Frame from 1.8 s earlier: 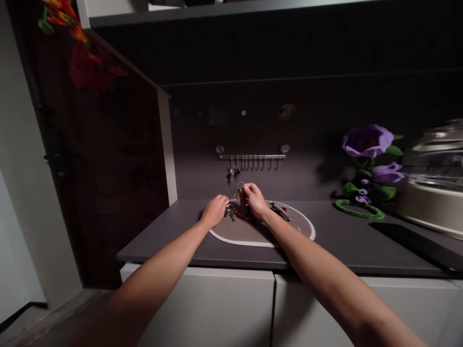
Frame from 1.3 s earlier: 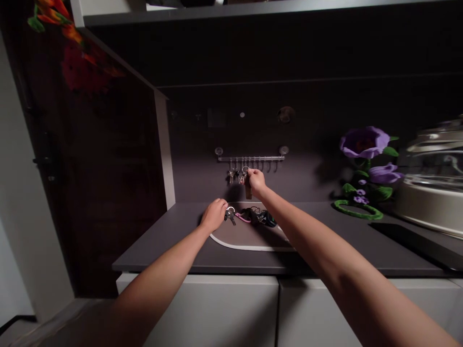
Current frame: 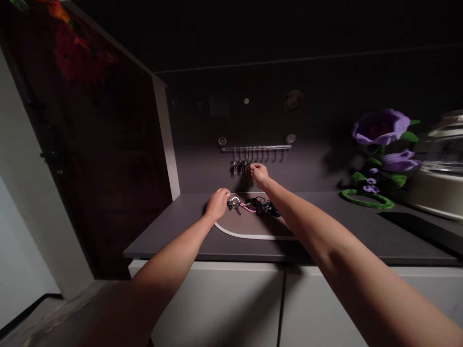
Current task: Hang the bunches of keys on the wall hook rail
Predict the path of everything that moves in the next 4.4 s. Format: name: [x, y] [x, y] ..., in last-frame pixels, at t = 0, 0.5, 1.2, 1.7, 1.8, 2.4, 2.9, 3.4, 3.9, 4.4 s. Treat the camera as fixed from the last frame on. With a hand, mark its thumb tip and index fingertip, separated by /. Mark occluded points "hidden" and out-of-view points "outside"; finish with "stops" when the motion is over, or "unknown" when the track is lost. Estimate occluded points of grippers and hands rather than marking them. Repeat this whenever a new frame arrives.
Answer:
small key bunch with shiny fob: hidden hidden hidden [234, 206] [234, 205] [234, 204] [236, 202] [249, 188] [257, 166] [252, 163]
left hand: [228, 194]/[231, 197] [227, 198]/[229, 196] [228, 199]/[233, 201] [228, 197]/[231, 195] [228, 197]/[231, 195] [232, 196]/[231, 192] [234, 195]/[231, 192] [245, 181]/[241, 179] [240, 185]/[242, 186] [238, 186]/[241, 188]
right hand: [249, 164]/[249, 167] [245, 185]/[243, 183] [240, 201]/[238, 201] [239, 200]/[238, 201] [239, 200]/[237, 200] [234, 195]/[234, 195] [234, 196]/[235, 196] [244, 182]/[245, 183] [255, 159]/[257, 162] [253, 156]/[252, 157]

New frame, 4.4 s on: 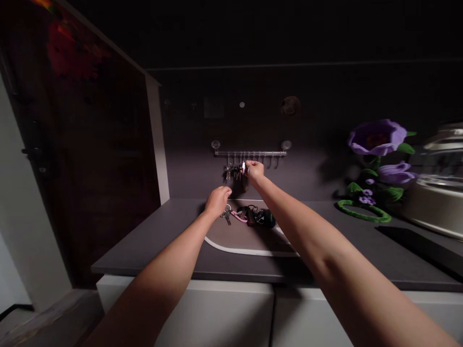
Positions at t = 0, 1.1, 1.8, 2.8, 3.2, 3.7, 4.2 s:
keys with pink loop strap: [233, 215] [233, 215] [233, 215] [230, 215] [231, 209] [230, 204] [232, 201]
left hand: [229, 192]/[233, 195] [222, 194]/[226, 197] [224, 205]/[225, 204] [226, 200]/[227, 201] [226, 193]/[228, 193] [227, 186]/[228, 187] [231, 184]/[230, 184]
right hand: [246, 161]/[246, 162] [245, 178]/[247, 172] [235, 205]/[232, 205] [234, 205]/[232, 205] [234, 198]/[231, 196] [233, 192]/[230, 190] [233, 190]/[231, 190]

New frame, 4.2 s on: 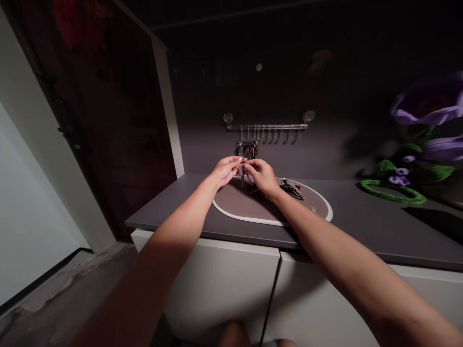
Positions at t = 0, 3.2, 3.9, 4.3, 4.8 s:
keys with pink loop strap: [245, 173] hidden [265, 155] stops
left hand: [244, 158]/[243, 159] [246, 174]/[249, 175] [248, 185]/[254, 183] [248, 186]/[251, 186] [244, 184]/[245, 184]

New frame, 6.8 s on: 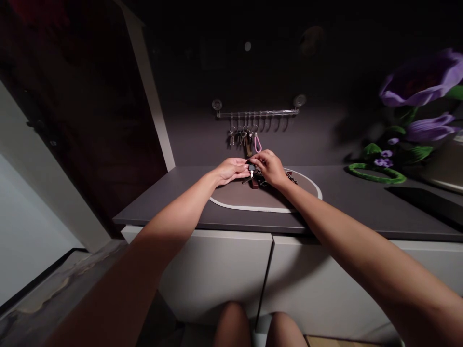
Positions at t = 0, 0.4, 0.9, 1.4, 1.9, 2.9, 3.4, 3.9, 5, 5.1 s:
small black-headed key bunch: [251, 169] [250, 172] [247, 167] [252, 162] [258, 157] [261, 132] [262, 137] stops
left hand: [248, 167]/[252, 164] [252, 165]/[250, 168] [249, 159]/[247, 160] [252, 163]/[251, 158] [251, 164]/[254, 163] [247, 163]/[249, 165] [246, 163]/[248, 165] [246, 164]/[248, 166] [260, 177]/[255, 179] [259, 177]/[255, 179]
right hand: [251, 159]/[251, 161] [252, 158]/[252, 160] [250, 161]/[251, 162] [255, 158]/[254, 159] [260, 149]/[260, 151] [266, 124]/[265, 124] [265, 129]/[265, 129] [264, 133]/[264, 131] [270, 167]/[266, 165] [270, 167]/[265, 166]

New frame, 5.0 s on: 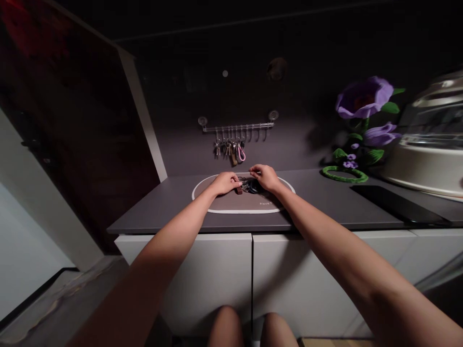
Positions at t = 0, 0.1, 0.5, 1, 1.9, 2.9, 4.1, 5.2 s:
black-headed keys on ring: hidden hidden [231, 185] [233, 176] [232, 171] [247, 168] [251, 144] [251, 147]
left hand: [242, 183]/[239, 184] [241, 183]/[239, 185] [235, 178]/[236, 183] [233, 169]/[234, 170] [226, 161]/[227, 159] [237, 170]/[240, 170] [237, 170]/[239, 175] [231, 170]/[235, 173]
right hand: [251, 173]/[248, 172] [251, 174]/[248, 173] [252, 175]/[248, 174] [249, 176]/[245, 175] [237, 173]/[236, 173] [249, 159]/[249, 162] [253, 131]/[251, 136] [254, 140]/[252, 140]

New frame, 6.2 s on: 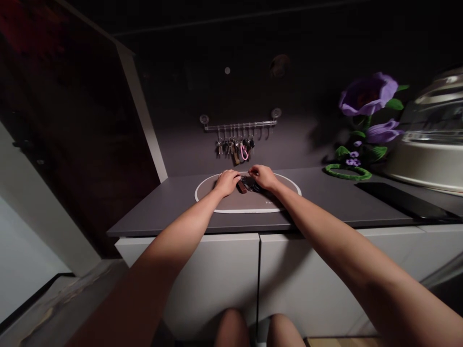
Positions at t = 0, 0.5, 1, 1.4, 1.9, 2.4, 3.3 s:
keys with brown leather fob: [242, 186] [243, 184] [239, 181] [239, 179] [238, 179] [242, 175] [255, 162]
left hand: [239, 177]/[242, 176] [239, 177]/[241, 177] [234, 167]/[234, 167] [234, 166]/[234, 165] [235, 163]/[233, 163] [240, 166]/[239, 166] [243, 169]/[247, 172]
right hand: [250, 173]/[248, 174] [250, 174]/[247, 174] [247, 171]/[245, 170] [244, 167]/[242, 169] [242, 167]/[242, 168] [249, 159]/[248, 162] [260, 145]/[259, 150]

